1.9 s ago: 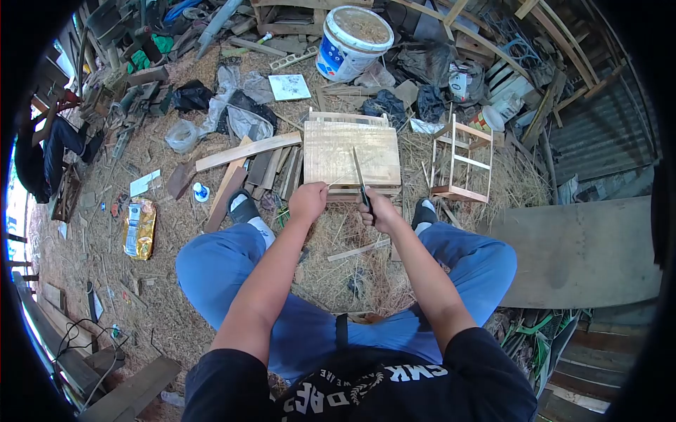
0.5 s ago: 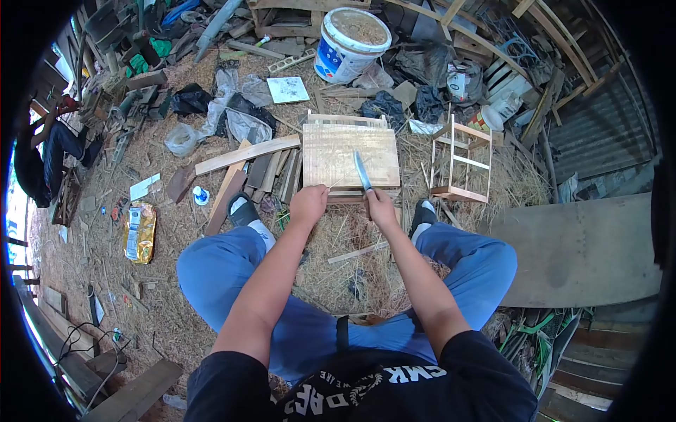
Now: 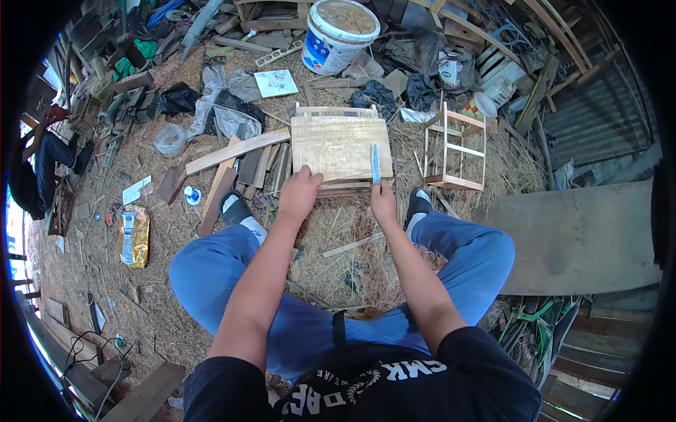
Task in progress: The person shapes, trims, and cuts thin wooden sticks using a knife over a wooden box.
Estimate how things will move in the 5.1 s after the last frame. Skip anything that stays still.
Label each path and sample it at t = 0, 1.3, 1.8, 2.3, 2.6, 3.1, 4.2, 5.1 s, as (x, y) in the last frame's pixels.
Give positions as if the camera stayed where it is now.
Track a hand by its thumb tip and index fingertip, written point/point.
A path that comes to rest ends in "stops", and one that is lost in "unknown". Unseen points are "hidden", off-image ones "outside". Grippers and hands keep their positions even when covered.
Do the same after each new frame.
knife with black handle: (375, 170) (378, 167) (352, 168) (363, 167) (357, 167) (337, 170) (352, 167) (349, 167)
thin wooden stick: (354, 180) (339, 181) (338, 180) (340, 179) (339, 180) (341, 181) (347, 179) (340, 181)
left hand: (318, 186)/(315, 182) (294, 178)/(288, 178) (293, 177)/(288, 178) (298, 177)/(292, 177) (298, 178)/(292, 178) (298, 177)/(290, 178) (307, 173)/(310, 164) (302, 170)/(292, 172)
right hand: (376, 181)/(375, 187) (376, 179)/(374, 187) (352, 180)/(351, 188) (359, 180)/(356, 188) (356, 178)/(354, 187) (343, 183)/(341, 190) (355, 179)/(355, 187) (350, 179)/(348, 187)

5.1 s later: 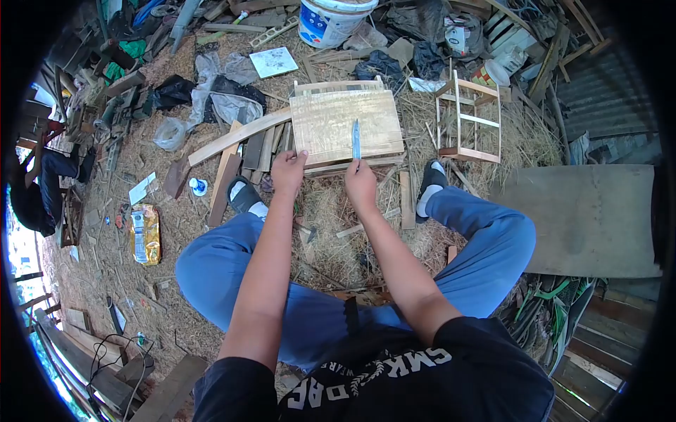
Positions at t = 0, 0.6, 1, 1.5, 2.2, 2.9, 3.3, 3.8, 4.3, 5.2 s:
knife with black handle: (356, 145) (369, 146) (356, 146) (351, 146) (341, 149) (336, 148) (366, 135) (376, 138) (393, 145) (376, 154)
thin wooden stick: (349, 160) (349, 159) (348, 159) (349, 158) (347, 160) (347, 156) (344, 158) (341, 152) (318, 150) (342, 155)
left hand: (306, 152)/(297, 154) (306, 153)/(285, 156) (306, 154)/(285, 159) (305, 152)/(288, 158) (299, 159)/(287, 164) (300, 159)/(294, 171) (300, 159)/(286, 166) (308, 144)/(296, 138) (310, 136)/(311, 138) (349, 156)/(351, 160)
right hand: (358, 158)/(357, 166) (366, 159)/(364, 168) (350, 161)/(350, 168) (349, 161)/(350, 168) (341, 164)/(340, 172) (335, 164)/(335, 173) (374, 155)/(380, 150) (383, 161)/(390, 160) (395, 172)/(402, 173) (362, 181)/(366, 183)

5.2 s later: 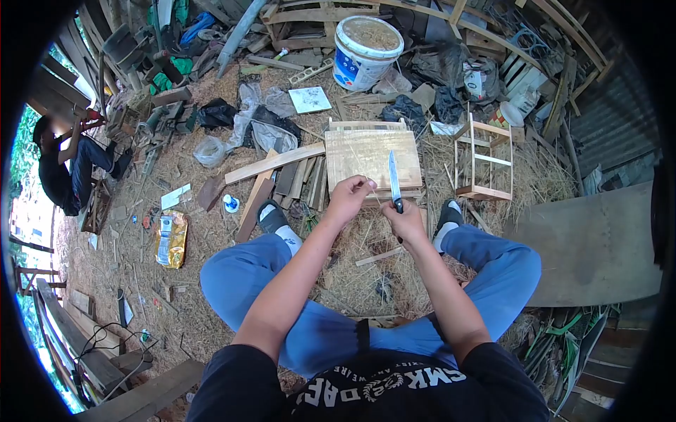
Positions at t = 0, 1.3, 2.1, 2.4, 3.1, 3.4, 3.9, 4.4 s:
knife with black handle: (395, 183) (416, 172) (408, 176) (408, 175) (402, 177) (405, 177) (399, 178) (395, 178)
left hand: (373, 183)/(373, 187) (319, 185)/(317, 184) (324, 188)/(323, 186) stops
right hand: (382, 206)/(386, 208) (413, 184)/(409, 192) (407, 189)/(407, 195) (407, 188)/(407, 195) (400, 190)/(399, 197) (403, 189)/(402, 197) (402, 190)/(400, 198) (393, 190)/(393, 198)

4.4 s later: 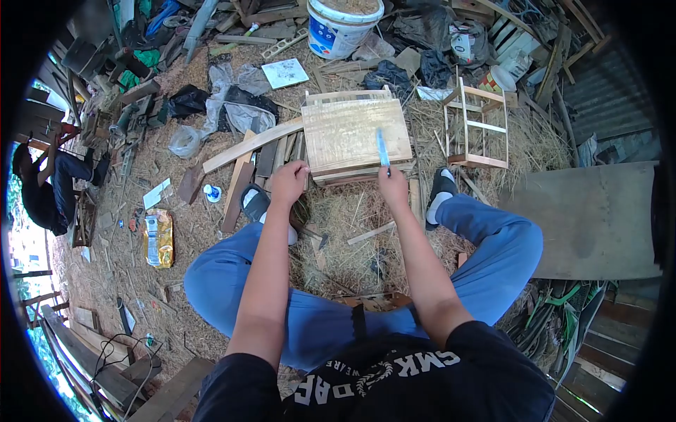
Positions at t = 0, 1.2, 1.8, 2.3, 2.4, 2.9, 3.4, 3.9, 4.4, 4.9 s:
knife with black handle: (382, 152) (356, 158) (388, 150) (383, 153) (350, 159) (356, 156) (376, 153) (366, 154) (373, 152) (341, 158)
right hand: (381, 166)/(382, 174) (357, 174)/(356, 181) (387, 163)/(386, 170) (380, 165)/(380, 174) (351, 173)/(353, 179) (356, 172)/(357, 177) (374, 165)/(373, 174) (362, 167)/(362, 175) (375, 166)/(377, 171) (344, 174)/(346, 180)

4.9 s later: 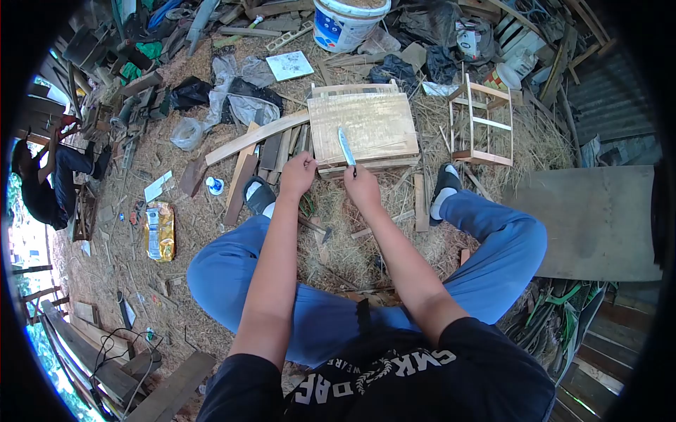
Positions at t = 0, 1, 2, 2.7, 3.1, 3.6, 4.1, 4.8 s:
knife with black handle: (348, 151) (405, 144) (345, 156) (366, 151) (373, 147) (341, 155) (395, 142) (406, 142)
right hand: (350, 167)/(352, 173) (404, 156)/(405, 163) (352, 171)/(354, 178) (367, 167)/(368, 172) (377, 162)/(377, 168) (349, 172)/(351, 179) (396, 156)/(397, 164) (406, 154)/(407, 164)

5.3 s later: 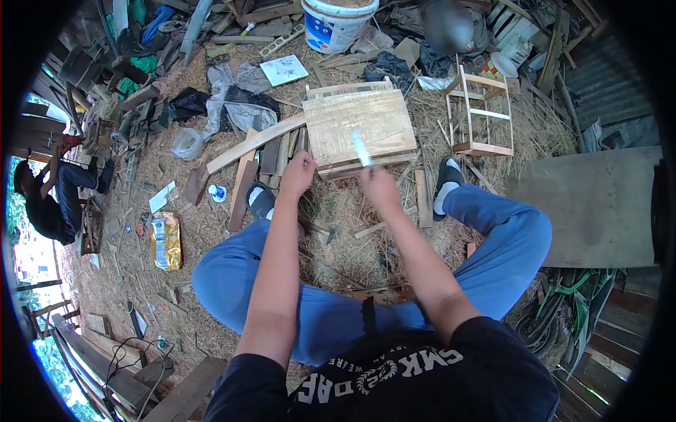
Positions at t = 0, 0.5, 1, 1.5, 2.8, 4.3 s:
knife with black handle: (362, 152) (374, 147) (381, 143) (379, 125) (434, 152) (452, 158)
thin wooden stick: (359, 156) (359, 159) (360, 159) (355, 156) (406, 172) (423, 179)
left hand: (315, 161)/(308, 166) (314, 163)/(307, 165) (316, 162)/(308, 165) (319, 157)/(310, 159) (368, 174)/(361, 173) (385, 192)/(381, 192)
right hand: (367, 168)/(369, 177) (375, 162)/(377, 171) (380, 160)/(381, 168) (369, 144)/(375, 153) (418, 167)/(417, 180) (433, 171)/(434, 183)

